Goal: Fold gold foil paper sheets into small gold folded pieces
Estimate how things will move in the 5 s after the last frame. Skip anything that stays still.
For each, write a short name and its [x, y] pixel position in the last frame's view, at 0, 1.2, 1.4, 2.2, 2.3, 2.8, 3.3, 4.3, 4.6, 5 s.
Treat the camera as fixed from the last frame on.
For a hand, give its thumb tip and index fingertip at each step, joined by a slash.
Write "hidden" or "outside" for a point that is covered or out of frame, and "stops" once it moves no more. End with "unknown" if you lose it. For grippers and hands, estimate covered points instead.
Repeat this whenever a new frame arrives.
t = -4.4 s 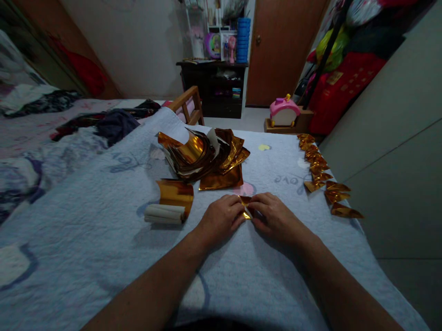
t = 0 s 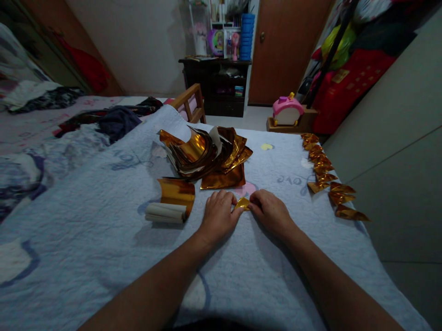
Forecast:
small folded gold foil piece: [244, 204] [250, 201] [252, 202] [251, 201] [251, 201] [255, 201] [253, 202] stops
left hand: [241, 206]/[236, 206] [250, 209]/[250, 215] [249, 208]/[250, 215] [248, 208]/[248, 214] [248, 208]/[248, 215] [248, 209]/[246, 219] [253, 208]/[246, 214] [249, 203]/[248, 201] [247, 201]/[247, 192] [248, 202]/[253, 197]
right hand: [251, 204]/[251, 204] [252, 207]/[257, 214] [251, 209]/[256, 214] [262, 204]/[264, 210] [261, 205]/[260, 207] [255, 206]/[260, 211] [251, 208]/[257, 213] [258, 210]/[255, 194] [256, 206]/[251, 196] [255, 205]/[251, 202]

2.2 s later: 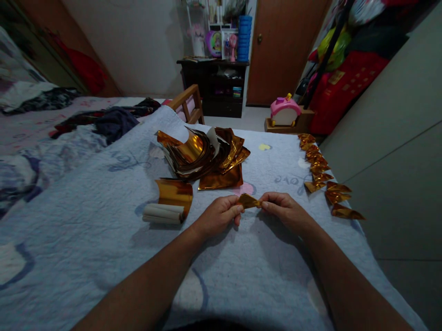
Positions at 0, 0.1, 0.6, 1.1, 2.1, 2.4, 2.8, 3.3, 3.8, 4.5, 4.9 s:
left hand: [245, 207]/[245, 214] [245, 208]/[245, 215] [246, 209]/[243, 219] [250, 208]/[244, 214] [247, 203]/[245, 201] [245, 201]/[245, 192] [245, 202]/[250, 197] [245, 202]/[245, 195] [246, 214]/[248, 201] [245, 212]/[245, 203] [244, 210]/[242, 207]
right hand: [259, 204]/[261, 210] [258, 205]/[257, 207] [252, 206]/[257, 211] [248, 208]/[254, 213] [255, 210]/[252, 194] [253, 206]/[249, 196] [253, 205]/[249, 202] [253, 204]/[250, 199] [254, 212]/[249, 202] [255, 210]/[251, 201] [255, 212]/[254, 207]

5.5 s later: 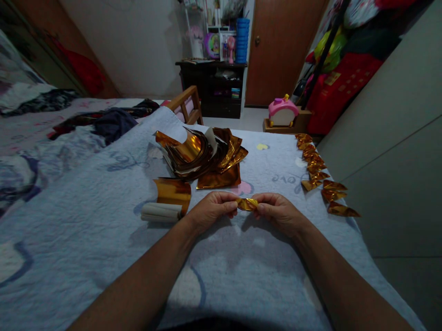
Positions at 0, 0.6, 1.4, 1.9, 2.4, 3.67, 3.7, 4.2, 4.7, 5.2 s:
left hand: [240, 206]/[243, 205] [240, 208]/[243, 206] [241, 211]/[244, 208] [243, 214]/[245, 208] [244, 215]/[248, 208] [243, 214]/[247, 206] [243, 214]/[247, 206] [244, 216]/[248, 208] [243, 214]/[247, 207] [241, 207]/[242, 206]

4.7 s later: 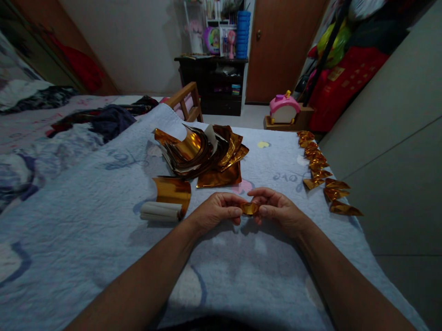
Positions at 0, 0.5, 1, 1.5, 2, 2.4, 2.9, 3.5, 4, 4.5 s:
small folded gold foil piece: [249, 209] [250, 208] [250, 208] [249, 209] [249, 210] [250, 200] [251, 203] [290, 184] [325, 196] [320, 196]
left hand: [244, 214]/[248, 206] [242, 207]/[242, 206] [243, 207]/[241, 206] [242, 207]/[239, 207] [243, 207]/[240, 207] [244, 209]/[245, 211] [240, 208]/[249, 211] [238, 205]/[245, 194] [239, 205]/[245, 198] [239, 205]/[244, 203]
right hand: [259, 211]/[251, 198] [258, 212]/[253, 207] [259, 212]/[259, 208] [259, 211]/[259, 210] [258, 211]/[261, 211] [260, 200]/[255, 195] [256, 199]/[260, 200] [303, 181]/[300, 183] [339, 193]/[331, 192] [335, 187]/[330, 188]

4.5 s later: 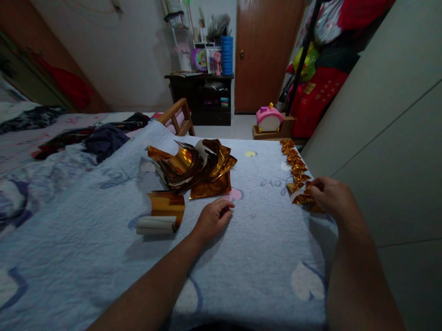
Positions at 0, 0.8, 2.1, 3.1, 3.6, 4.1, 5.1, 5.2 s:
left hand: [230, 213]/[234, 210] [231, 212]/[235, 212] [173, 230]/[176, 216] [179, 221]/[172, 196] [183, 220]/[163, 195] unknown
right hand: [312, 189]/[308, 190] [282, 192]/[280, 196] [253, 205]/[251, 205] stops

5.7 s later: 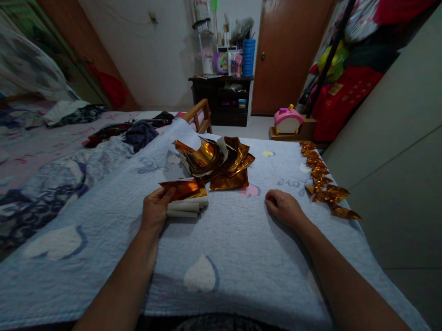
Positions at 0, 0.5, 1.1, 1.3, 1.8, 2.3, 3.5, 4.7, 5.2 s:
left hand: [177, 189]/[177, 190] [178, 191]/[168, 192] [176, 189]/[167, 189] [177, 189]/[168, 187] [176, 189]/[171, 188] [178, 190]/[175, 192] [181, 190]/[174, 190] [179, 192]/[171, 183] [180, 191]/[174, 183]

